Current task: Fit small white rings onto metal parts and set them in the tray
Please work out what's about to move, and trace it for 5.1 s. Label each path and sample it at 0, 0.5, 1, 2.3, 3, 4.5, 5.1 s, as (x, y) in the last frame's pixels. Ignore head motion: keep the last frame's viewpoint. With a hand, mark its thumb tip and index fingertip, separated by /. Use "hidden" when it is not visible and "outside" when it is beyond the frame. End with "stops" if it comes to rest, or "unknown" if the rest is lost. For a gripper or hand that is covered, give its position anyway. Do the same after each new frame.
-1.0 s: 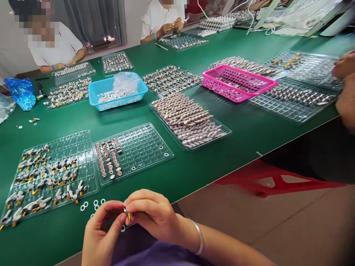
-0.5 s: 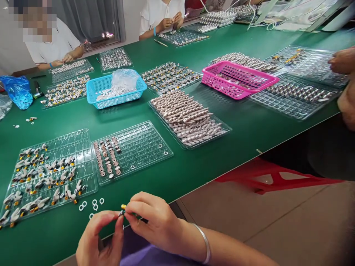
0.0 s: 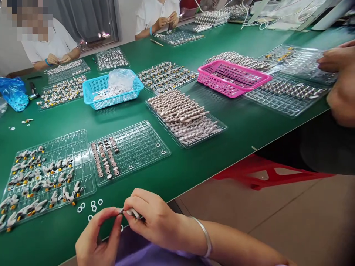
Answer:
white earbud-like part with metal cap and yellow tab: (130, 213) (124, 211) (127, 214) (128, 215) (139, 201) (135, 203) (138, 223)
left hand: (118, 219)/(116, 212) (119, 212)/(123, 213) (123, 213)/(123, 224) (124, 216)/(121, 223) (111, 202)/(107, 215) (124, 212)/(123, 203) (118, 209)/(121, 204)
right hand: (128, 211)/(127, 218) (129, 213)/(131, 215) (129, 212)/(129, 214) (128, 212)/(129, 216) (134, 203)/(134, 207) (130, 208)/(133, 208) (132, 225)/(130, 228)

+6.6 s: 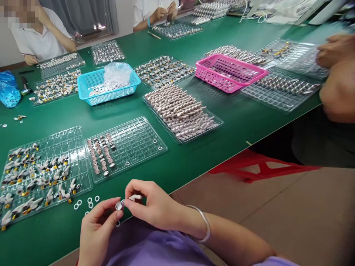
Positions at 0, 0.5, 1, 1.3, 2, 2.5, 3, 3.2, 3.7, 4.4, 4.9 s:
white earbud-like part with metal cap and yellow tab: (129, 201) (127, 204) (126, 205) (124, 205) (120, 213) (116, 209) (118, 206) (119, 206) (121, 210) (118, 210) (122, 210)
small white ring: (119, 206) hidden hidden hidden (116, 210) (112, 206) (120, 206) (120, 207) (120, 211) (119, 214) (122, 208)
left hand: (122, 211)/(120, 201) (122, 212)/(124, 203) (118, 213)/(120, 205) (116, 215)/(120, 209) (116, 212)/(117, 205) (113, 208)/(116, 202) (114, 205)/(112, 201) (115, 206)/(113, 206) (118, 209)/(115, 214) (120, 209)/(114, 213) (121, 219)/(123, 212)
right hand: (126, 203)/(130, 205) (125, 209)/(127, 209) (125, 208)/(128, 209) (121, 212)/(121, 208) (118, 209)/(118, 210) (119, 210)/(116, 209) (123, 214)/(118, 204) (124, 217)/(118, 202) (123, 222)/(124, 206) (118, 229)/(124, 208) (123, 212)/(115, 203)

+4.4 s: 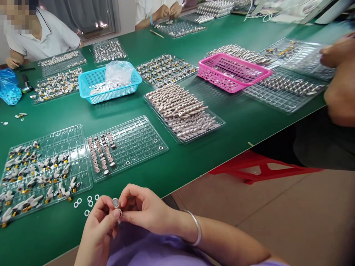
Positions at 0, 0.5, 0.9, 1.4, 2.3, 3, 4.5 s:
white earbud-like part with metal cap and yellow tab: (118, 209) (121, 208) (124, 214) (125, 212) (122, 212) (122, 217) (124, 219)
small white ring: (119, 213) (121, 207) hidden hidden hidden (121, 216) (123, 218)
left hand: (119, 208)/(114, 211) (120, 218)/(122, 211) (118, 217)/(123, 214) (116, 215)/(122, 208) (117, 216)/(124, 210) (124, 218)/(127, 234) (125, 218)/(129, 242)
right hand: (118, 227)/(123, 207) (122, 210)/(115, 202) (127, 223)/(122, 207) (128, 221)/(126, 210) (123, 215)/(121, 213) (126, 221)/(121, 220) (127, 225)/(123, 217)

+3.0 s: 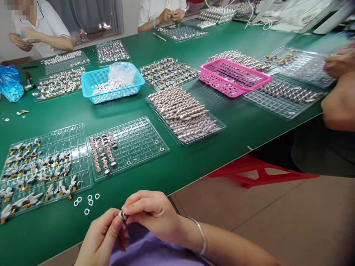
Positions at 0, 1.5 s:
left hand: (124, 217)/(128, 233) (126, 217)/(129, 241)

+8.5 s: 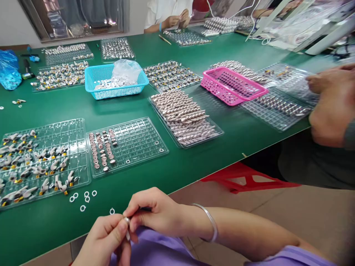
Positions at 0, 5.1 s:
left hand: (129, 216)/(136, 242) (41, 131)/(39, 132)
right hand: (129, 224)/(128, 223) (155, 166)/(148, 168)

